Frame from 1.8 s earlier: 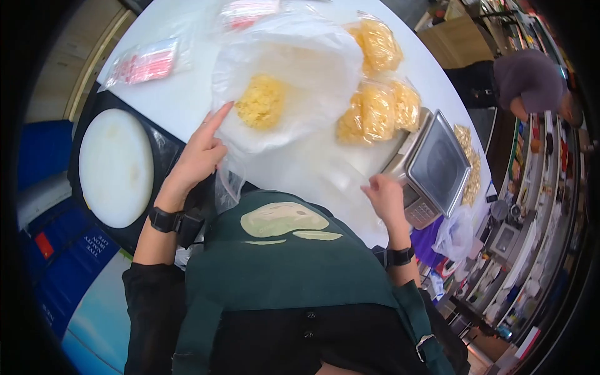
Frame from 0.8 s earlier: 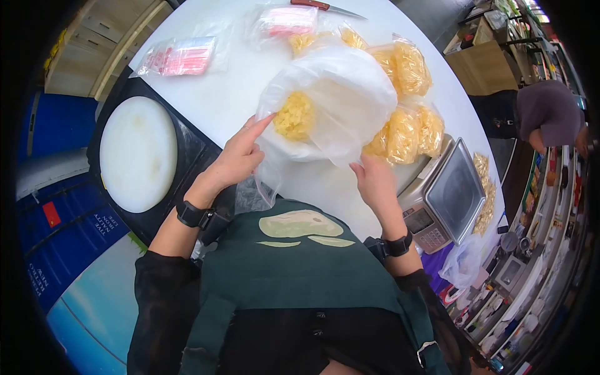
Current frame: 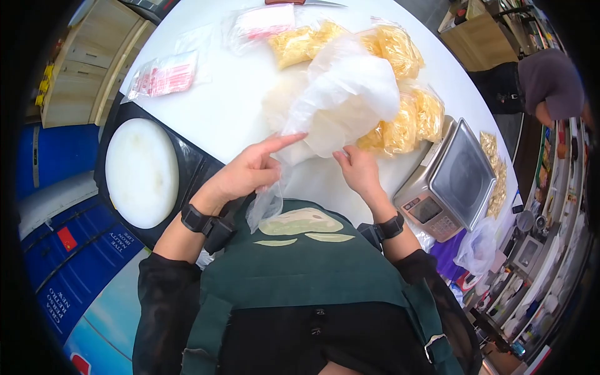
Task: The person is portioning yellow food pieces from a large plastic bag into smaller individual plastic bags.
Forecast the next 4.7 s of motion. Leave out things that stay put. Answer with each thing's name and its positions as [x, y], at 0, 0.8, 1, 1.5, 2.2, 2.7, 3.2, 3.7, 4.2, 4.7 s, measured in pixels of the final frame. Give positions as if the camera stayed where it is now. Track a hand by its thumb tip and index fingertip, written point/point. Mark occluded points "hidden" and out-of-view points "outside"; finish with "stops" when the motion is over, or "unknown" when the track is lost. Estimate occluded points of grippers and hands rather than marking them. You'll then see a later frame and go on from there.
large white plastic bag of yellow food pieces: [333, 98] [316, 91] [310, 89] [329, 89] [358, 93] [345, 116] [303, 87] [318, 100] [293, 94] [306, 98]
small clear zip bag: [266, 199] [259, 180] [257, 176] [280, 163] [301, 195] [276, 221] [268, 153] [290, 206] [281, 163] [308, 171]
translucent plastic scoop: [326, 134] [312, 121] [311, 119] [315, 122] [318, 131] [314, 124] [309, 117] [321, 133] [319, 122] [340, 134]
left hand: [278, 176]/[302, 133] [264, 156]/[269, 109] [260, 143]/[263, 96] [258, 123]/[297, 107] [301, 163]/[329, 125] [272, 195]/[303, 156] [235, 131]/[247, 81] [277, 187]/[291, 181] [247, 133]/[267, 108] [289, 158]/[295, 150]
right hand: [336, 154]/[344, 156] [330, 143]/[335, 152] [328, 142]/[335, 151] [329, 144]/[334, 151] [325, 142]/[330, 148] [322, 146]/[328, 140] [326, 142]/[328, 150] [332, 150]/[335, 160] [338, 152]/[340, 161] [363, 168]/[358, 171]

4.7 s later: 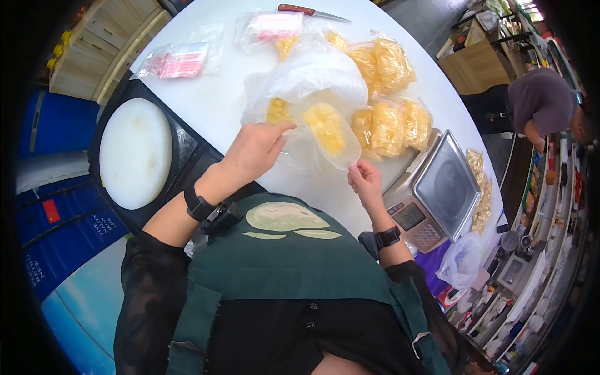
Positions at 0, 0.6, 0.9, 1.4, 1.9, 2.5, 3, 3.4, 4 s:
large white plastic bag of yellow food pieces: [305, 89] [306, 94] [306, 94] [306, 94] [306, 94] [306, 94] [306, 94] [306, 94] [315, 96]
small clear zip bag: [298, 155] [307, 204] [305, 189] [315, 169] [318, 161] [312, 157] [301, 147] [299, 172] [292, 175]
translucent plastic scoop: [331, 134] [353, 146] [352, 144] [359, 153] [345, 167] [342, 158] [347, 154] [341, 130] [329, 127]
left hand: [282, 140]/[289, 134] [276, 195]/[276, 201] [274, 185]/[292, 187] [287, 157]/[311, 145] [297, 156]/[326, 119] [296, 157]/[329, 123] [283, 153]/[311, 111] [275, 175]/[318, 145] [328, 94]/[368, 77]
right hand: [350, 165]/[345, 168] [372, 179]/[366, 184] [371, 176]/[365, 179] [381, 192]/[374, 193] [369, 205]/[369, 205] [374, 186]/[385, 183] [395, 184]/[399, 168] [370, 155]/[377, 145] [334, 144]/[340, 134]

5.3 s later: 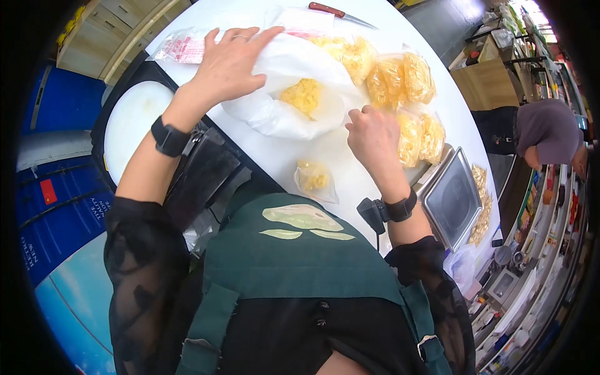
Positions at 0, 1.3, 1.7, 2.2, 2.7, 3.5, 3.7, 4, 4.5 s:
large white plastic bag of yellow food pieces: [291, 89] [287, 91] [290, 96] hidden hidden hidden hidden hidden [282, 98]
translucent plastic scoop: [328, 105] [328, 132] [332, 127] [334, 117] [331, 106] [331, 104] [329, 104] [330, 106] [325, 108]
left hand: [251, 67]/[275, 27] [293, 55]/[307, 40] [276, 34]/[282, 41] unknown
right hand: [352, 127]/[356, 123] [350, 160]/[356, 153] [346, 154]/[353, 148] [348, 148]/[354, 139] [344, 135]/[351, 126] [345, 129]/[350, 117] [344, 128]/[348, 116] [343, 128]/[347, 117] [336, 128]/[343, 121]

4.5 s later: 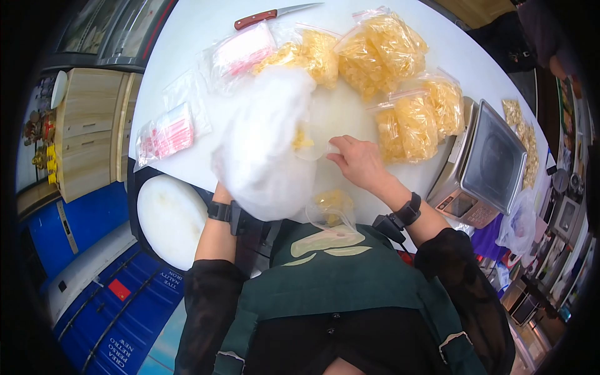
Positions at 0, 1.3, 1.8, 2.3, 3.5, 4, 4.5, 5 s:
large white plastic bag of yellow food pieces: [266, 142] [254, 156] [262, 184] [247, 166] [240, 145] [240, 135] stops
translucent plastic scoop: [308, 142] [290, 141] [313, 162] [299, 143] [297, 136] stops
left hand: [250, 153]/[249, 133] [259, 111]/[260, 89] [310, 129]/[308, 123] [248, 126]/[253, 102] [258, 144]/[260, 132] [255, 123]/[257, 122] stops
right hand: [330, 157]/[334, 145] [329, 159]/[331, 146] [327, 176]/[331, 163] [324, 167]/[328, 156] [332, 165]/[335, 153] stops

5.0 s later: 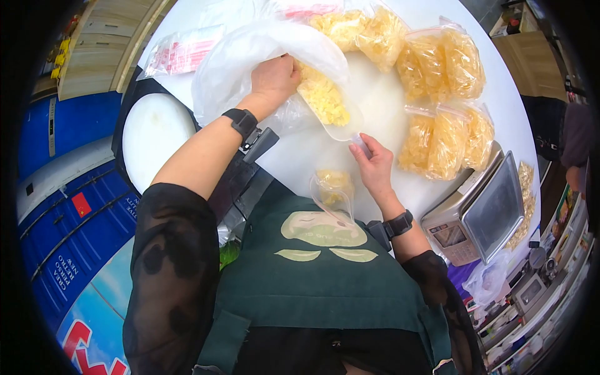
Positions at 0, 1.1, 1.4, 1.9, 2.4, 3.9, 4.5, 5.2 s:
left hand: [294, 71]/[291, 72] [268, 84]/[278, 88] [265, 88]/[276, 92] [264, 89]/[274, 94] [263, 95]/[274, 100] [395, 219]/[390, 223] [399, 228]/[385, 233] [389, 327]/[412, 334]
right hand: [351, 146]/[358, 136] [352, 147]/[358, 137] [352, 147]/[358, 138] [352, 146]/[358, 137] [351, 144]/[357, 134] [442, 252]/[439, 253] [377, 348]/[376, 355] [429, 324]/[439, 306]

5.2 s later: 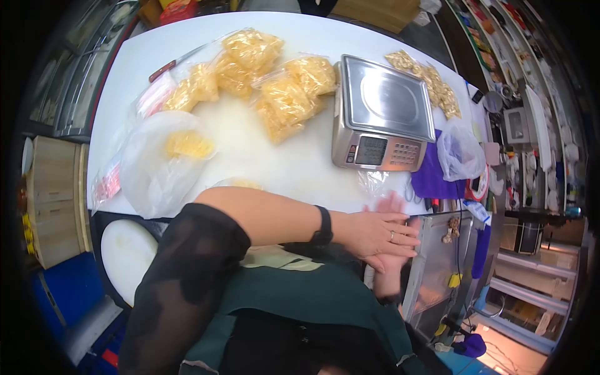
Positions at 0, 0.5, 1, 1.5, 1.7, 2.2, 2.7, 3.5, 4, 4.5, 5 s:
small clear zip bag: [239, 184] [239, 184] [241, 189] [226, 190] [220, 191] [200, 185] [201, 183] [203, 187] [204, 181] [226, 185] [226, 183]
translucent plastic scoop: [195, 146] [195, 146] [195, 146] [195, 146] [195, 146] [199, 143] [199, 154] [179, 185] [189, 126] [194, 137] [190, 130]
left hand: [381, 257]/[411, 243] [389, 255]/[403, 252] [206, 192]/[195, 183] [194, 207]/[195, 200] [186, 204]/[189, 193] [174, 199]/[170, 177] [180, 199]/[173, 175] [183, 202]/[173, 173] [185, 202]/[179, 171] [198, 199]/[203, 175] [201, 158]/[196, 148]
right hand: [423, 223]/[405, 198] [401, 201]/[394, 197] [239, 181]/[246, 174] [212, 177]/[219, 174] [215, 156]/[221, 149] [226, 156]/[232, 153] [237, 161]/[241, 155] [211, 173]/[204, 163] [224, 126]/[224, 109] [220, 129]/[220, 122] [219, 123]/[215, 118]

